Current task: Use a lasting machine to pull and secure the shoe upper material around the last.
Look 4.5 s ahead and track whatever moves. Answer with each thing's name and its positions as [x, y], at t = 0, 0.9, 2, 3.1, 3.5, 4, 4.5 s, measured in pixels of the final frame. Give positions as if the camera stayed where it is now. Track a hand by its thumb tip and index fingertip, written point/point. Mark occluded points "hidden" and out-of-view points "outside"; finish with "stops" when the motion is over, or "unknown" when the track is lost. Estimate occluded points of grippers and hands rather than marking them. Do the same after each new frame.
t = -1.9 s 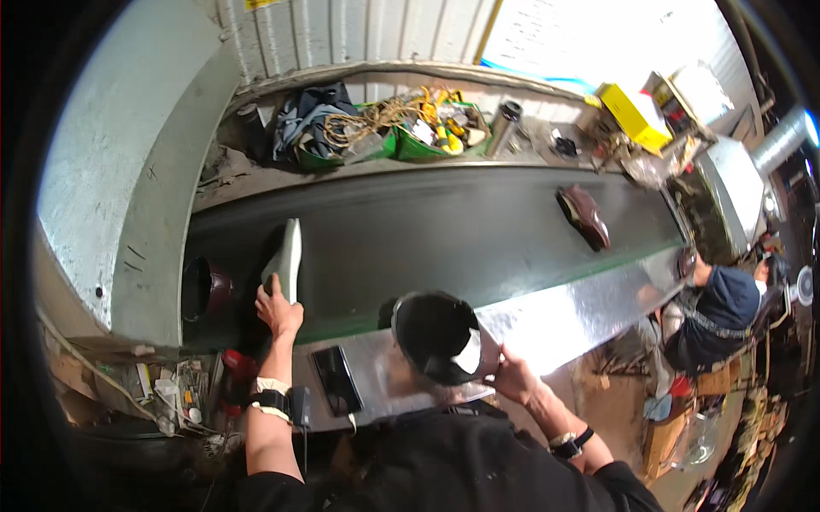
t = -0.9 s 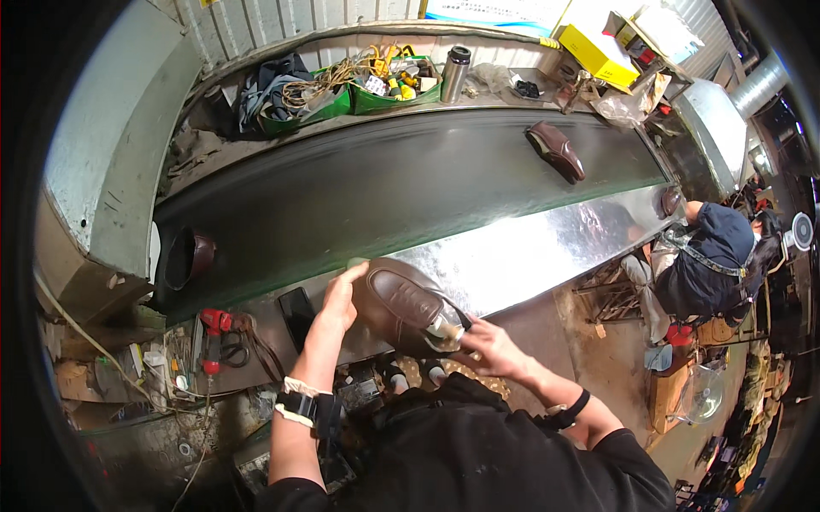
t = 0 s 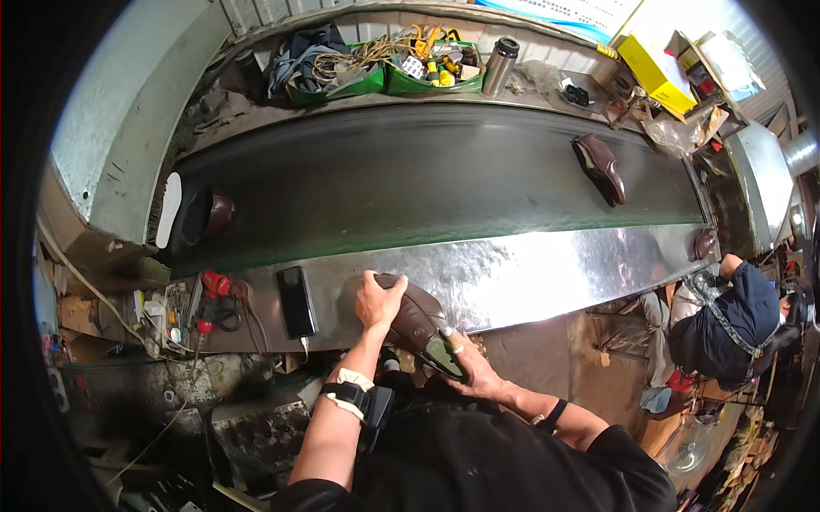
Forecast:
brown leather shoe upper: [416, 320] [313, 434] outside outside outside outside outside
green shoe last: [443, 355] [375, 451] outside outside outside outside outside
left hand: [402, 280]/[375, 275] [246, 395]/[248, 402] outside outside outside outside outside
right hand: [446, 379]/[448, 336] [327, 394]/[315, 376] outside outside/[217, 506] outside/[222, 510] outside outside

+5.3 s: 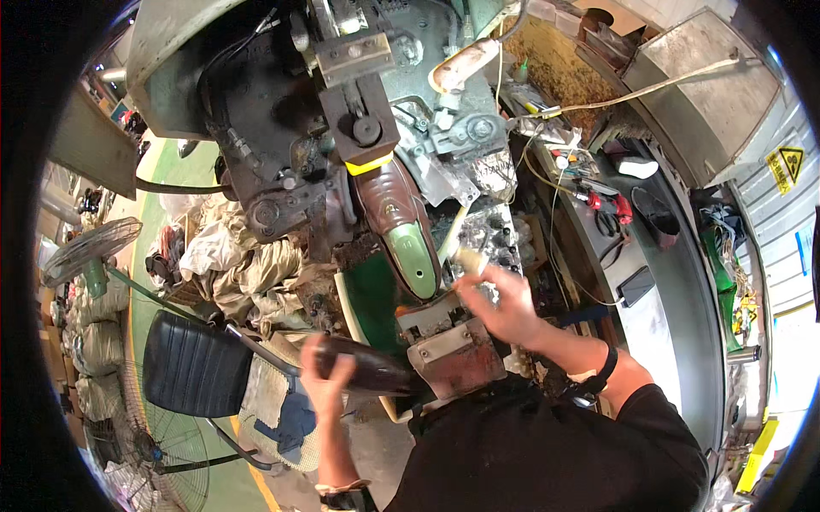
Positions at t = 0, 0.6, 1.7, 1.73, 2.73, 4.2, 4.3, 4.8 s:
brown leather shoe upper: [656, 218] [656, 218] [656, 218] [656, 218] [666, 342] [644, 396] [635, 397] [606, 340]
green shoe last: [635, 166] [635, 166] [635, 166] [635, 166] [635, 182] [658, 340] [650, 349] [625, 368]
brown loafer on green last: [368, 367] [476, 326] [674, 382] [679, 389] [695, 460] stops
left hand: [350, 360]/[328, 337] [481, 308]/[463, 268] [624, 329]/[619, 307] [617, 327]/[613, 306] [656, 214]/[659, 196] [655, 375]/[657, 372] [671, 346]/[665, 349] [666, 313]/[657, 312]
right hand: [464, 296]/[459, 256] [495, 394]/[534, 326] [691, 393]/[684, 388] [696, 400]/[689, 395] [671, 391]/[666, 393] [668, 421]/[661, 416] [665, 411]/[663, 409] [630, 374]/[656, 375]

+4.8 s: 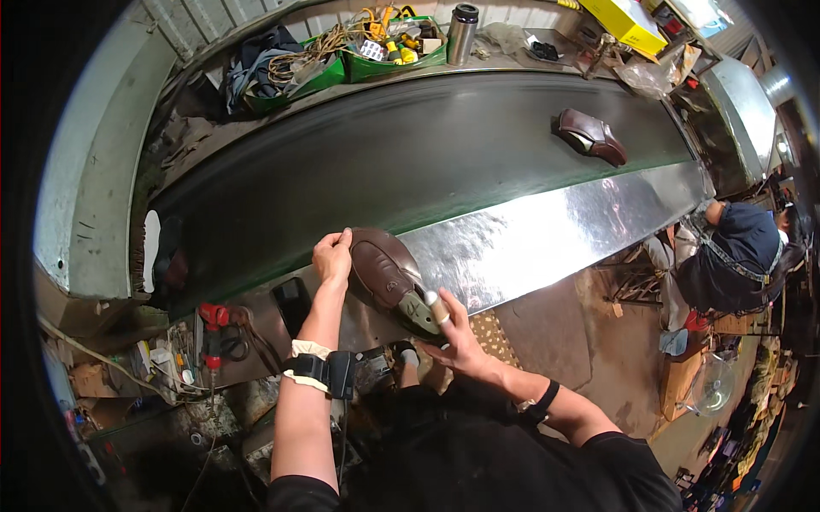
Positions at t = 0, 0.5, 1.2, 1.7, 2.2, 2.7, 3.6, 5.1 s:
brown leather shoe upper: [387, 273] [413, 301] [391, 352] outside outside outside stops
green shoe last: [418, 311] [449, 330] [443, 405] outside outside outside outside outside
left hand: [347, 229]/[345, 238] [388, 257]/[363, 264] [337, 319]/[329, 325] outside outside outside outside outside/[359, 510]
right hand: [423, 342]/[432, 305] [453, 354]/[454, 305] [400, 324]/[401, 310] [315, 502]/[302, 487] outside outside outside [319, 416]/[321, 404]

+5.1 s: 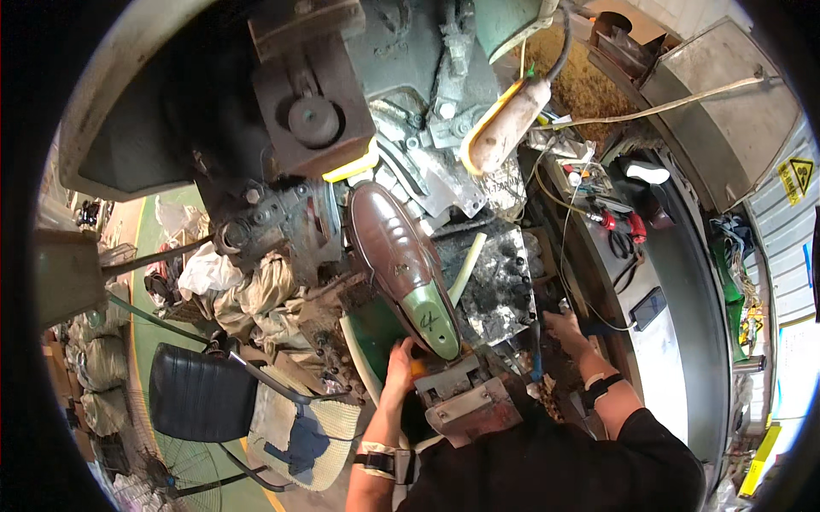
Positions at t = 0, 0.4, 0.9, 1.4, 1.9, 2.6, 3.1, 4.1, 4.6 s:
brown leather shoe upper: hidden [417, 395] [400, 403] [574, 374] [663, 376] [711, 448] stops
green shoe last: hidden hidden [495, 462] [617, 446] [674, 394] [719, 432] stops
brown leather shoe upper: [651, 205] [651, 205] [651, 205] [651, 205] [651, 205] [651, 205] [690, 235] [688, 378] [704, 395]
green shoe last: [646, 173] [646, 173] [646, 173] [646, 173] [646, 173] [646, 173] [646, 173] [685, 248] [685, 367]
left hand: [419, 351]/[421, 344] [424, 403]/[416, 379] [361, 395]/[348, 340] [598, 354]/[588, 322] [625, 355]/[621, 337] [638, 314]/[638, 301] [676, 267]/[682, 263] [658, 255]/[671, 245] [640, 407]/[649, 413]
right hand: [543, 311]/[547, 311] [563, 293]/[569, 281] [475, 450]/[492, 379] [561, 441]/[621, 392] [691, 396]/[681, 389] [641, 373]/[650, 359] [673, 393]/[679, 398] [673, 412]/[663, 416] [677, 435]/[674, 428]

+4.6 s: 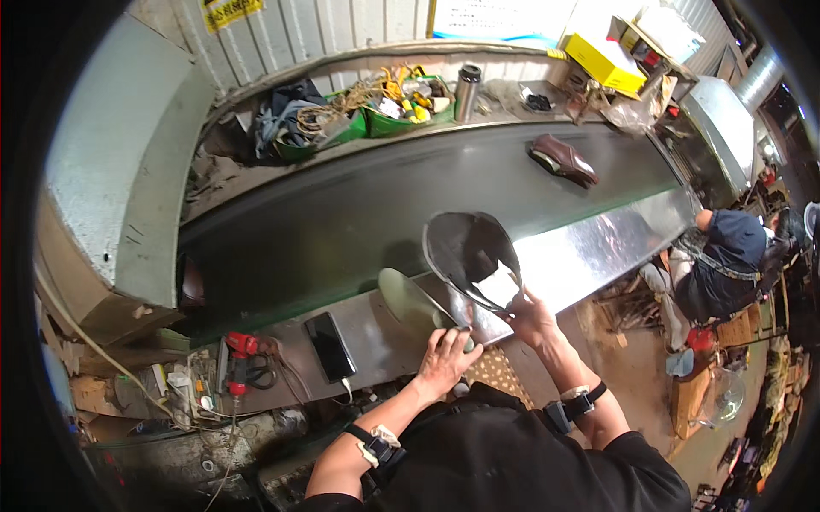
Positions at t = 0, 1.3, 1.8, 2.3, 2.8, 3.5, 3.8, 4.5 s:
brown leather shoe upper: [474, 260] [446, 336] [432, 366] outside outside outside outside outside
green shoe last: [416, 305] [482, 363] [487, 391] outside outside outside outside outside
left hand: [462, 361]/[475, 348] [423, 299]/[401, 301] [390, 331]/[382, 340] outside outside outside outside outside
right hand: [524, 284]/[512, 291] [480, 384]/[480, 346] [448, 339]/[443, 335] outside/[327, 504] outside outside outside outside

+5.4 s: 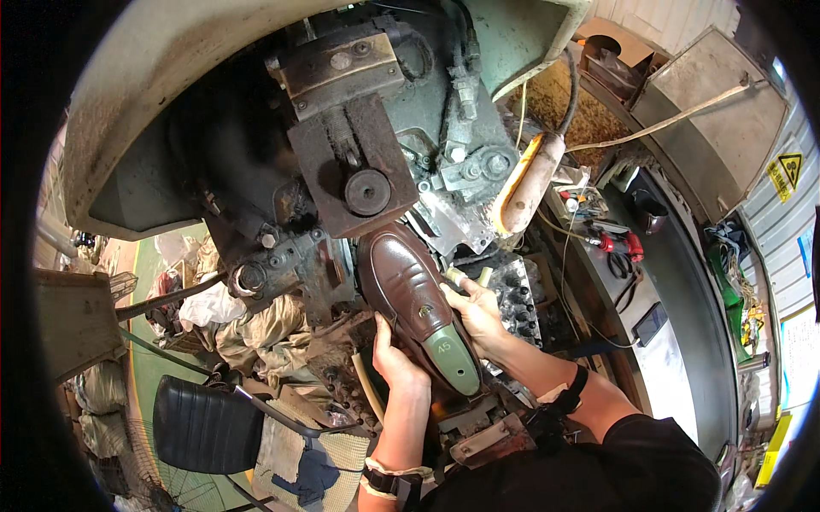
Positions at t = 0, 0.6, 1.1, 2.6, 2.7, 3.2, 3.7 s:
brown leather shoe upper: hidden hidden hidden [426, 434] [393, 469] [489, 434] [632, 383]
green shoe last: hidden hidden hidden hidden hidden [580, 486] [660, 418]
left hand: [376, 315]/[393, 303] [376, 313]/[395, 301] [362, 322]/[376, 318] [427, 439]/[421, 419] [363, 469]/[346, 448] [475, 417]/[451, 381] [618, 330]/[609, 324]
right hand: [443, 287]/[441, 272] [443, 284]/[441, 272] [459, 275]/[454, 269] [550, 295]/[550, 283] [518, 372]/[515, 340] [530, 473]/[564, 416] [641, 439]/[678, 395]

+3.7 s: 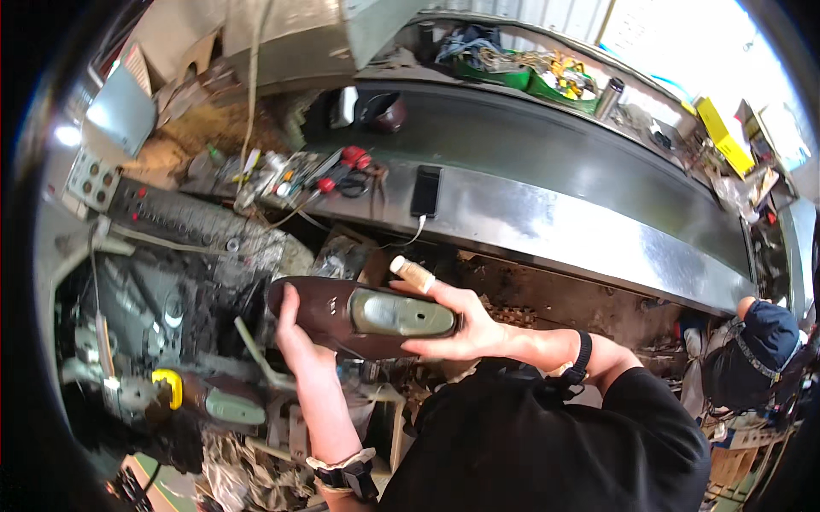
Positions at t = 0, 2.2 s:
left hand: [290, 286]/[302, 279] [286, 466]/[274, 459]
right hand: [415, 345]/[407, 269] [247, 424]/[205, 366]

